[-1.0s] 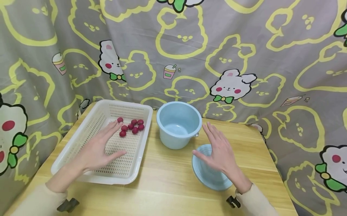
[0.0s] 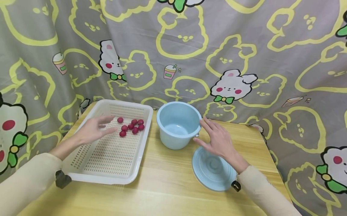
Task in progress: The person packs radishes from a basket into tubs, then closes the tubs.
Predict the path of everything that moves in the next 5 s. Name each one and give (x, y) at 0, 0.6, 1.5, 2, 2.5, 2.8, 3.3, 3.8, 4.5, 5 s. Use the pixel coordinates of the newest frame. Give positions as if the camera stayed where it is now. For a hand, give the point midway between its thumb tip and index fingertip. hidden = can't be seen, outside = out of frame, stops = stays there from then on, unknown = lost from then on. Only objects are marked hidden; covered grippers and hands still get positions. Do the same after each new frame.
red radish: (123, 134) (123, 134) (123, 134) (123, 134) (123, 134) (123, 134) (119, 129) (124, 120) (143, 113) (157, 112)
left hand: (114, 123) (114, 120) (117, 129) (120, 132) (121, 135) (121, 135) (118, 130) (122, 120) (141, 113) (155, 112)

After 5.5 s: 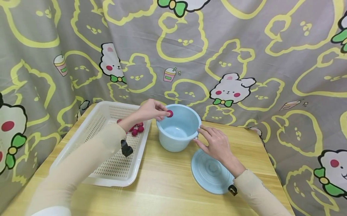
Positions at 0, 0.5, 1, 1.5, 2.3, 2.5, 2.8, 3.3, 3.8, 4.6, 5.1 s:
red radish: (170, 113) (179, 118) (181, 121) (181, 124) (180, 128) stops
left hand: (168, 114) (178, 119) (180, 122) (176, 116) (149, 105) (140, 105) (131, 106) (123, 111) (118, 116) (120, 121) (120, 123)

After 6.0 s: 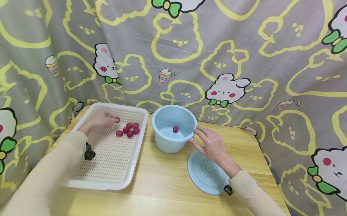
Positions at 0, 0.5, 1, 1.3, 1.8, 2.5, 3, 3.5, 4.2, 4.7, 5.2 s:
red radish: (117, 119) (121, 114) (131, 109) (139, 110) (155, 112) (171, 117) (174, 119) (175, 126) (182, 137) stops
left hand: (116, 120) (120, 114) (131, 110) (138, 110) (154, 112) (170, 117) (173, 120) (174, 120) (162, 116) (144, 114) (130, 116)

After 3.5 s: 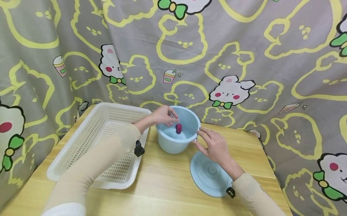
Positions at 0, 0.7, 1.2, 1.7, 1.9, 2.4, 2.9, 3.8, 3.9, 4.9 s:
red radish: (179, 127) (185, 139) stops
left hand: (178, 121) (166, 117) (148, 115) (134, 116) (129, 117) (123, 121) (120, 128) (123, 132) (123, 133) (121, 127)

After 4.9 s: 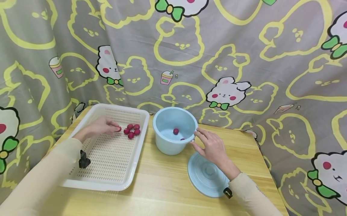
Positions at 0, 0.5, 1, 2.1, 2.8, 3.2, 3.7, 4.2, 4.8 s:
red radish: (118, 128) (121, 123) (128, 119) (157, 119) (168, 120) (171, 121) (175, 125) (175, 126) hidden
left hand: (118, 128) (121, 123) (128, 119) (157, 119) (169, 121) (172, 122) (176, 125) (176, 126) (170, 120)

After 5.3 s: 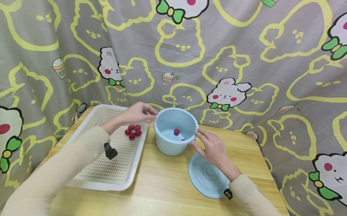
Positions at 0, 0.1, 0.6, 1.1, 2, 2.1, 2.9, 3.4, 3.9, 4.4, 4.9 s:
red radish: (128, 132) (128, 132) (128, 132) (128, 132) (128, 132) (128, 132) (128, 132) (128, 132) (126, 129) (126, 121) (130, 118)
left hand: (156, 117) (152, 116) (137, 112) (129, 117) (126, 126) (126, 127) (127, 131) (128, 132) (126, 128) (125, 121) (130, 118)

